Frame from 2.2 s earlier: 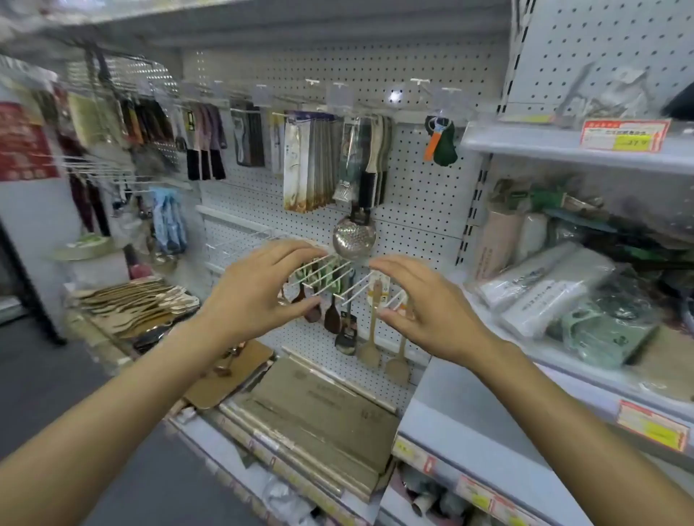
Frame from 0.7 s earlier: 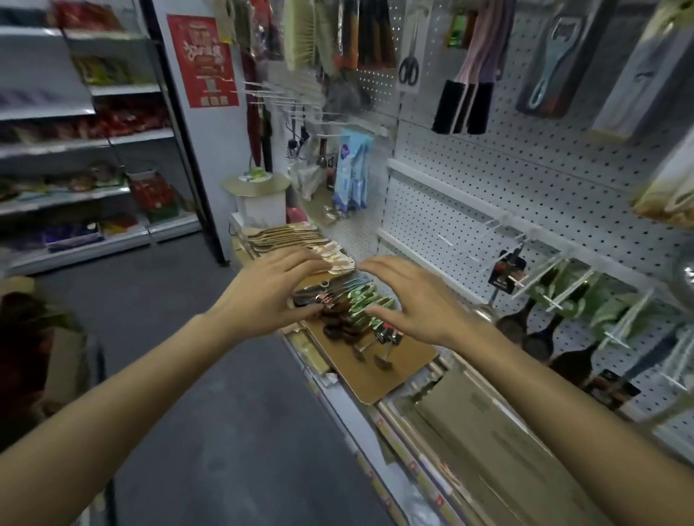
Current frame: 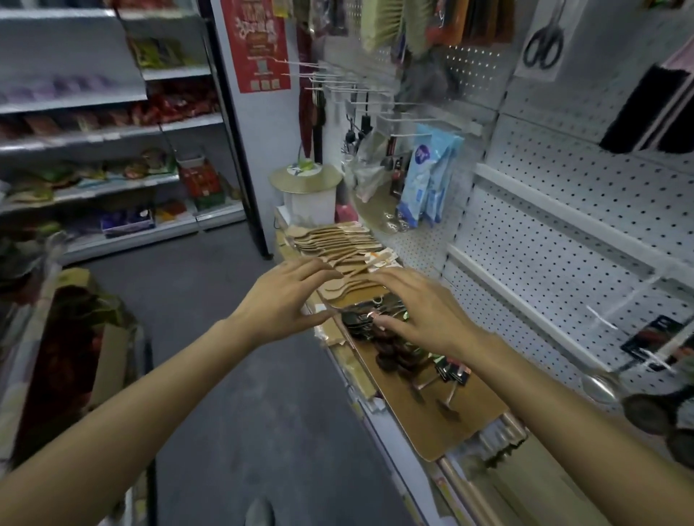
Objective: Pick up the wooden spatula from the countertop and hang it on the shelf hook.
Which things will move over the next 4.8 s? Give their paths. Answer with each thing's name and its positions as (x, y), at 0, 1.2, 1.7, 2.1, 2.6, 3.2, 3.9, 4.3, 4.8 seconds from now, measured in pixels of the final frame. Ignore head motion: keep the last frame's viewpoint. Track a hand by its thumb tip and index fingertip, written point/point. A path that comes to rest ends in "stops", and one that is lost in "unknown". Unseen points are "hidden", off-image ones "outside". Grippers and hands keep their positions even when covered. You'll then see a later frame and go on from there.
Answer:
wooden spatula with white and orange label: hidden hidden (335, 222) (350, 259) (358, 267) (346, 247) (336, 254) (358, 286) (440, 354)
wooden spatula with white and orange label: hidden hidden (353, 275) (353, 275) (360, 282) (349, 258) (347, 269) (360, 298) (430, 409)
left hand: (337, 310)/(339, 275) (297, 199)/(304, 185) (317, 225)/(328, 217) (340, 264)/(345, 262) (354, 272)/(352, 270) (348, 245)/(349, 244) (334, 257)/(335, 253) (353, 291)/(353, 286) (413, 363)/(412, 357)
right hand: (373, 315)/(369, 270) (316, 204)/(320, 187) (334, 233)/(343, 223) (352, 268)/(357, 274) (361, 281)/(359, 283) (353, 257)/(350, 257) (345, 272)/(348, 271) (367, 300)/(361, 297) (428, 411)/(428, 415)

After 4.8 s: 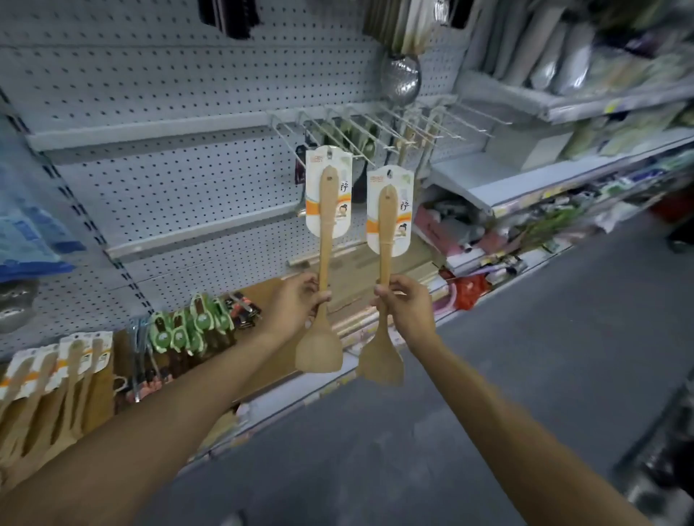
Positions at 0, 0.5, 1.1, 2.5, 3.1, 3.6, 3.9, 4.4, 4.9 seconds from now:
wooden spatula with white and orange label: (324, 271) (419, 221) (455, 193) (482, 166) (482, 156) (490, 157) (484, 174) stops
wooden spatula with white and orange label: (384, 282) (453, 248) (476, 226) (464, 213) (434, 190) (422, 184) (411, 170) stops
left hand: (330, 295)/(326, 294) (419, 241)/(417, 232) (455, 213)/(448, 211) (477, 185)/(467, 192) (472, 178)/(461, 189) (475, 182)/(467, 193) (467, 199)/(460, 208) (465, 206)/(468, 203) (463, 209)/(464, 208)
right hand: (379, 288)/(379, 290) (453, 249)/(455, 247) (486, 213)/(485, 215) (483, 192)/(486, 191) (459, 167)/(458, 167) (451, 158)/(452, 156) (463, 190)/(462, 178) (464, 187)/(457, 187) (460, 189)/(459, 192)

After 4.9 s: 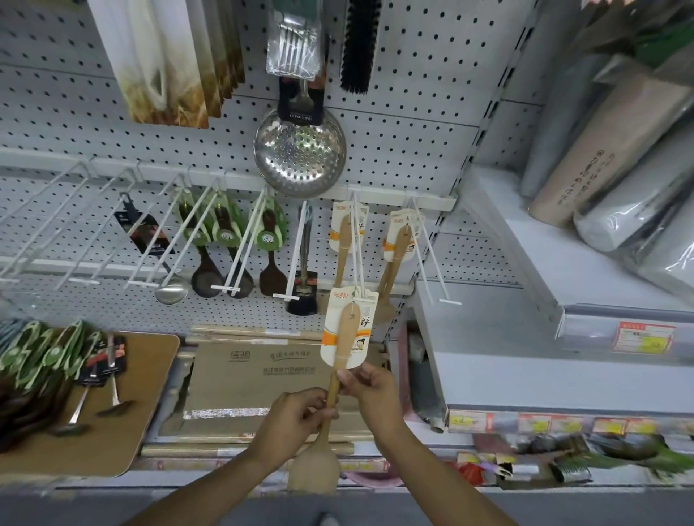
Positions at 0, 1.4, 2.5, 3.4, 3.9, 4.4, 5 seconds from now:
wooden spatula with white and orange label: (333, 393) (341, 300) (338, 273) stops
left hand: (333, 411)/(334, 410) (334, 328)/(336, 315) outside outside outside outside outside
right hand: (340, 373)/(338, 375) (347, 283)/(349, 285) outside outside outside outside outside

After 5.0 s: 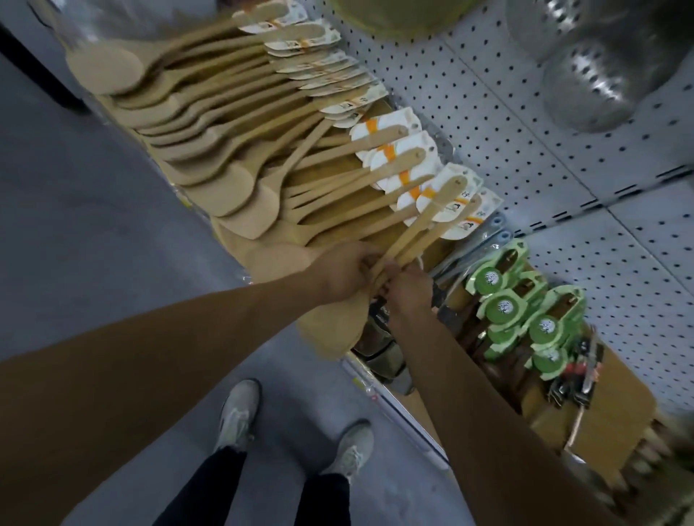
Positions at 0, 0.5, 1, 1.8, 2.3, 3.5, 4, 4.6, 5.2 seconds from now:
wooden spatula with white and orange label: (388, 257) (448, 307) outside hidden hidden hidden hidden hidden hidden
wooden spatula with white and orange label: (406, 258) (461, 316) outside hidden hidden hidden hidden outside outside
left hand: (365, 275)/(386, 269) (413, 322)/(434, 308) outside unknown
right hand: (389, 264)/(381, 262) (470, 305)/(448, 311) outside unknown

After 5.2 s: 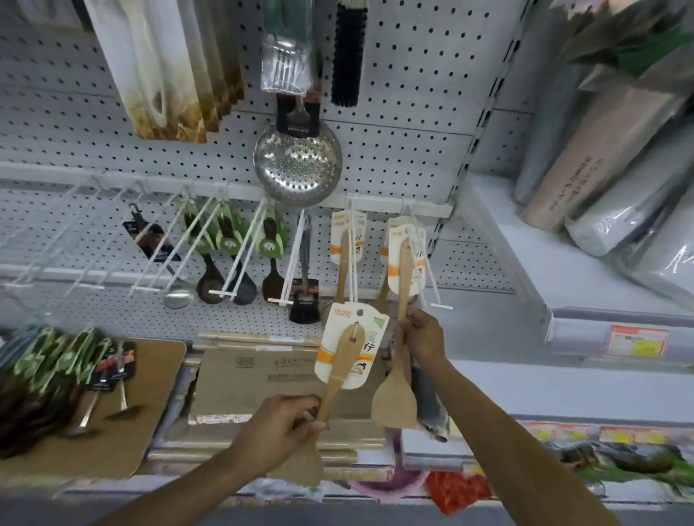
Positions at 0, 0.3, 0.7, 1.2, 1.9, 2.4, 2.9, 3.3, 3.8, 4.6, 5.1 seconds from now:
wooden spatula with white and orange label: (329, 399) (347, 407) (343, 410) (336, 406) (333, 390) (339, 339) (338, 314) (337, 300) (341, 281) hidden hidden
wooden spatula with white and orange label: (400, 331) (393, 304) (388, 287) stops
left hand: (325, 424)/(321, 424) (339, 428)/(339, 431) (341, 431)/(342, 431) (337, 429)/(337, 428) (334, 423)/(334, 426) (336, 379)/(334, 390) (338, 349)/(341, 354) (326, 346)/(326, 332) (220, 362)/(221, 335) outside outside
right hand: (403, 324)/(397, 329) (400, 310)/(398, 315) (358, 419)/(352, 393) (341, 385)/(336, 382) (340, 368)/(334, 365) (342, 320)/(340, 323) (346, 291)/(345, 301) (347, 296)/(344, 301) (261, 341)/(250, 322) outside outside

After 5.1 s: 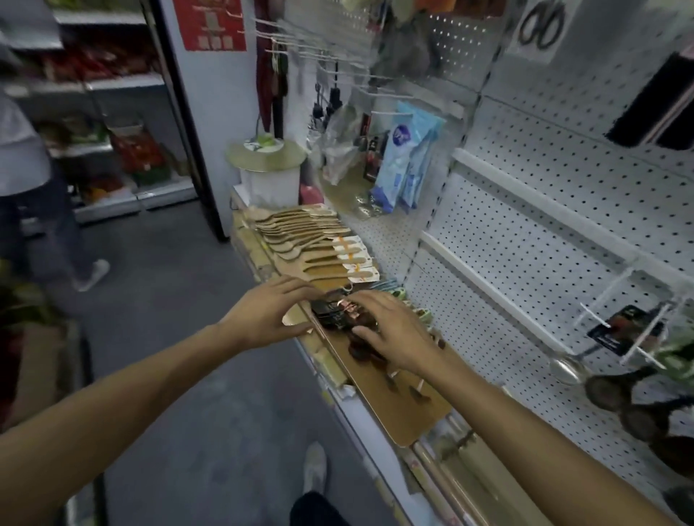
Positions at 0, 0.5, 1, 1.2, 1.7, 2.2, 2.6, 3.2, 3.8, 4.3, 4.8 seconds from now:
wooden spatula with white and orange label: hidden (320, 258) (320, 258) (320, 258) (319, 256) (322, 260) (315, 256) (345, 274) (489, 382) outside outside
wooden spatula with white and orange label: hidden (324, 273) (324, 273) (324, 273) (327, 274) (329, 275) (327, 270) (360, 295) (522, 482) outside outside
left hand: (315, 324)/(323, 291) (305, 247)/(310, 229) (282, 224)/(291, 214) (288, 232)/(300, 223) (316, 262)/(318, 255) (319, 262)/(323, 262) (312, 256)/(318, 256) (338, 280)/(340, 270) (469, 395)/(474, 384) outside outside
right hand: (353, 325)/(350, 292) (328, 245)/(327, 223) (311, 234)/(315, 220) (316, 241)/(322, 232) unknown

